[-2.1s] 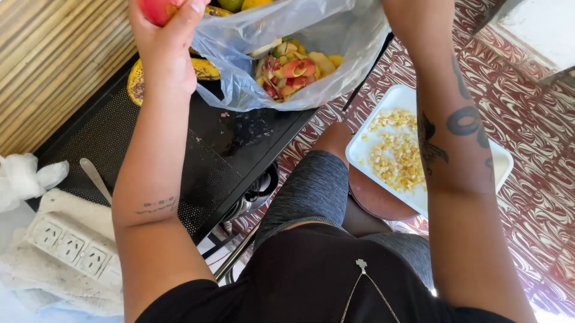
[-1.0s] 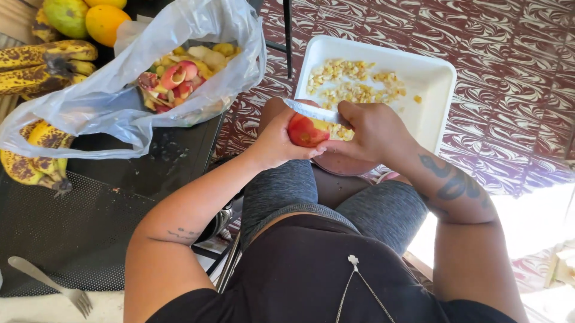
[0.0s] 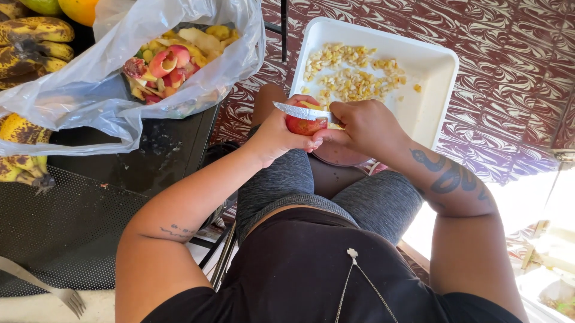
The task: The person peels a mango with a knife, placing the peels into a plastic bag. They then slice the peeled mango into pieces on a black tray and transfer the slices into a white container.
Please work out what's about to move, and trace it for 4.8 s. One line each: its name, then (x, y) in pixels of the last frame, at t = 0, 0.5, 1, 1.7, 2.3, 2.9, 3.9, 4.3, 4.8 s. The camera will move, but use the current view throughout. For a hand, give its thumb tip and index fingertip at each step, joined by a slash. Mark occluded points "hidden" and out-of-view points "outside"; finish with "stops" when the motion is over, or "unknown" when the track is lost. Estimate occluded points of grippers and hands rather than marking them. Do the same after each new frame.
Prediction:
knife: (310, 113) (310, 104) (305, 108) (300, 120) (307, 106) (304, 111) (299, 118) (295, 122) (296, 127)
left hand: (320, 148)/(319, 109) (324, 150)/(315, 103) (319, 151)/(317, 105) (322, 145)/(316, 105) (321, 149)/(316, 101) (324, 149)/(318, 102) (320, 155)/(321, 110) (322, 147)/(317, 106) (318, 142)/(311, 96)
right hand: (315, 135)/(341, 125) (320, 122)/(349, 137) (313, 146)/(346, 135) (314, 131)/(342, 131) (317, 139)/(346, 135) (314, 134)/(340, 137) (312, 146)/(341, 139) (314, 138)/(338, 137) (313, 133)/(342, 132)

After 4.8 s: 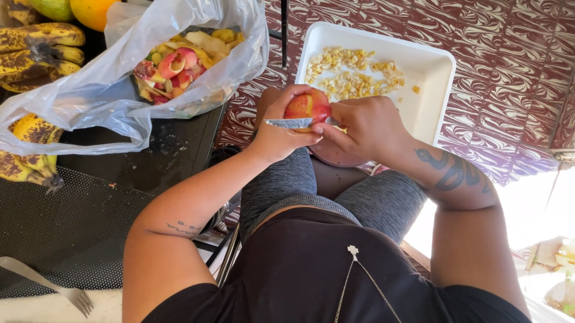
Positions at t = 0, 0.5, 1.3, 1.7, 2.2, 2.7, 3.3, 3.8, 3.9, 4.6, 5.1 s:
red and yellow fruit: (305, 109) (279, 88) (268, 78) (282, 82) (286, 82) (290, 82) (292, 93) (286, 86) (279, 91) (274, 97) (270, 95)
knife: (300, 123) (258, 88) (213, 72) (168, 66) (183, 47) (275, 35) (309, 80) (311, 77) (309, 78) (288, 82) (272, 85)
left hand: (321, 137)/(314, 92) (301, 101)/(290, 82) (287, 88)/(281, 62) (301, 93)/(288, 73) (305, 93)/(291, 75) (310, 106)/(292, 63) (285, 77)/(294, 72) (284, 84)/(284, 65) (271, 75)/(281, 69) (265, 77)/(274, 74) (258, 77)/(266, 76)
right hand: (317, 128)/(344, 127) (281, 89)/(312, 91) (233, 76)/(281, 74) (156, 44)/(220, 44) (172, 20)/(230, 25) (278, 57)/(310, 58) (299, 119)/(327, 108) (295, 113)/(323, 109) (292, 113)/(322, 112) (278, 117)/(301, 118) (269, 112)/(288, 117)

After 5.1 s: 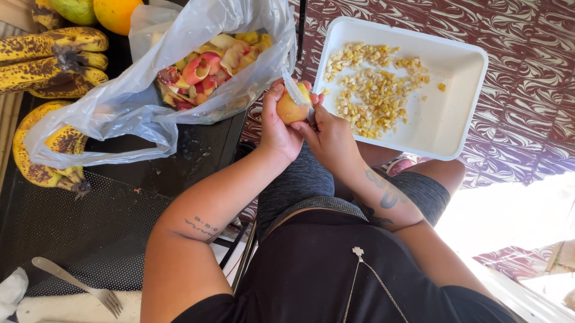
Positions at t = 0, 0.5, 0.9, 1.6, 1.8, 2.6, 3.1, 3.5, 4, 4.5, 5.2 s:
red and yellow fruit: (294, 104) (299, 109) (295, 113) (293, 112) (294, 112) (292, 110) (295, 107) (295, 105) (291, 105) (297, 98) (315, 107)
knife: (297, 95) (302, 96) (299, 100) (294, 109) (292, 109) (274, 110) (287, 96) (280, 98) (270, 100) (281, 99) (202, 58)
left hand: (282, 86)/(291, 85) (283, 80)/(305, 86) (278, 83)/(300, 95) (273, 84)/(295, 97) (272, 84)/(294, 97) (252, 85)/(288, 92) (267, 77)/(298, 90) (261, 77)/(297, 89) (251, 81)/(293, 87) (273, 70)/(300, 74) (311, 82)/(318, 88)
right hand: (294, 123)/(312, 127) (310, 123)/(328, 133) (302, 130)/(317, 135) (302, 130)/(314, 137) (300, 133)/(312, 138) (296, 137)/(303, 139) (305, 127)/(315, 141) (299, 131)/(306, 144) (294, 132)/(308, 147) (302, 106)/(327, 136) (196, 41)/(261, 51)

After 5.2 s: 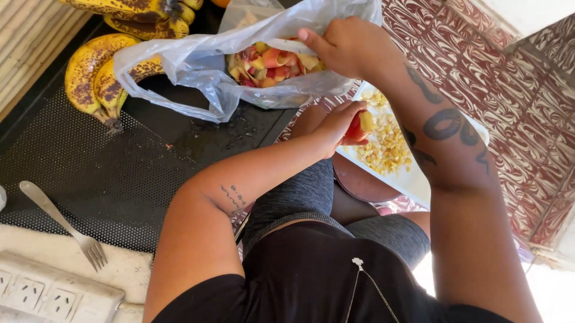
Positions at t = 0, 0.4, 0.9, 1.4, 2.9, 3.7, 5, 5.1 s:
red and yellow fruit: (358, 125) (359, 115) (355, 116) (353, 113) (349, 110) (345, 106) (350, 106) (350, 107)
knife: (295, 47) (319, 52) (378, 108) (377, 105) (353, 102) (351, 96) (337, 97) (340, 94)
left hand: (365, 102)/(366, 111) (359, 90)/(372, 108) (357, 96)/(364, 98) (354, 99)/(353, 95) (348, 94)/(351, 94) (334, 85)/(353, 81) (320, 79)/(351, 90) (319, 77)/(355, 85)
right hand: (298, 31)/(346, 59) (340, 68)/(367, 86) (360, 138)/(380, 143) (351, 130)/(379, 137) (345, 133)/(349, 146) (349, 132)/(348, 147) (352, 113)/(362, 147) (353, 111)/(362, 146)

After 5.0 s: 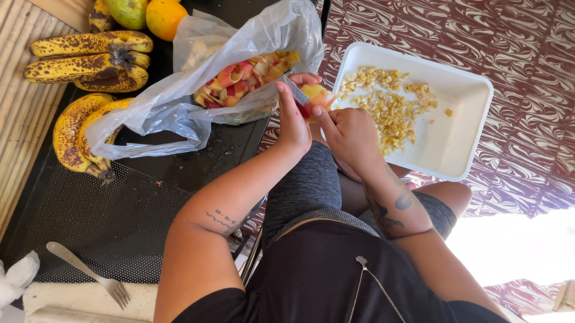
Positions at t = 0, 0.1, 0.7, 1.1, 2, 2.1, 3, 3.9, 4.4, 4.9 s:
red and yellow fruit: (313, 100) (313, 102) (318, 105) (334, 125) (336, 115) (334, 114) (341, 128) (347, 134) (369, 122) (348, 125)
knife: (299, 95) (302, 91) (333, 67) (259, 77) (263, 51) (276, 63) (362, 97) (356, 103) (376, 107) (371, 109)
left hand: (274, 83)/(310, 84) (272, 82)/(312, 79) (312, 80)/(319, 84) (340, 103)/(344, 111) (341, 94)/(342, 99) (337, 92)/(341, 101) (350, 152)/(345, 106) (356, 152)/(356, 116) (359, 154)/(362, 94) (355, 152)/(359, 107)
right hand: (317, 106)/(339, 137) (318, 104)/(339, 136) (343, 86)/(343, 127) (265, 84)/(305, 77) (281, 72)/(285, 48) (284, 68)/(292, 60) (341, 152)/(379, 136) (340, 157)/(373, 137) (355, 145)/(374, 109) (364, 146)/(381, 140)

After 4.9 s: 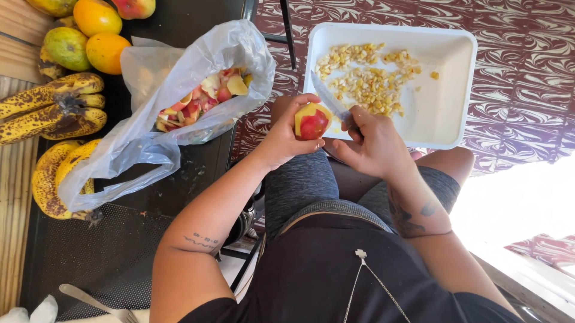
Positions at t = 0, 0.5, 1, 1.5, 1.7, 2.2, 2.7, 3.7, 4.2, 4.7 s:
knife: (332, 101) (319, 107) (320, 108) (308, 114) (301, 119) (308, 109) (300, 117) (293, 127) (301, 111) (297, 120)
left hand: (326, 148)/(319, 102) (329, 152)/(317, 110) (328, 150)/(317, 108) (326, 145)/(317, 105) (325, 142)/(315, 103) (326, 146)/(321, 98) (325, 146)/(318, 107) (323, 139)/(310, 107) (327, 142)/(312, 94) (320, 138)/(306, 101)
right hand: (332, 141)/(349, 132) (309, 149)/(342, 139) (309, 147)/(340, 143) (312, 143)/(339, 145) (312, 141)/(336, 143) (318, 137)/(344, 140) (315, 143)/(337, 141) (312, 131)/(345, 141) (320, 116)/(347, 144) (316, 125)/(348, 144)

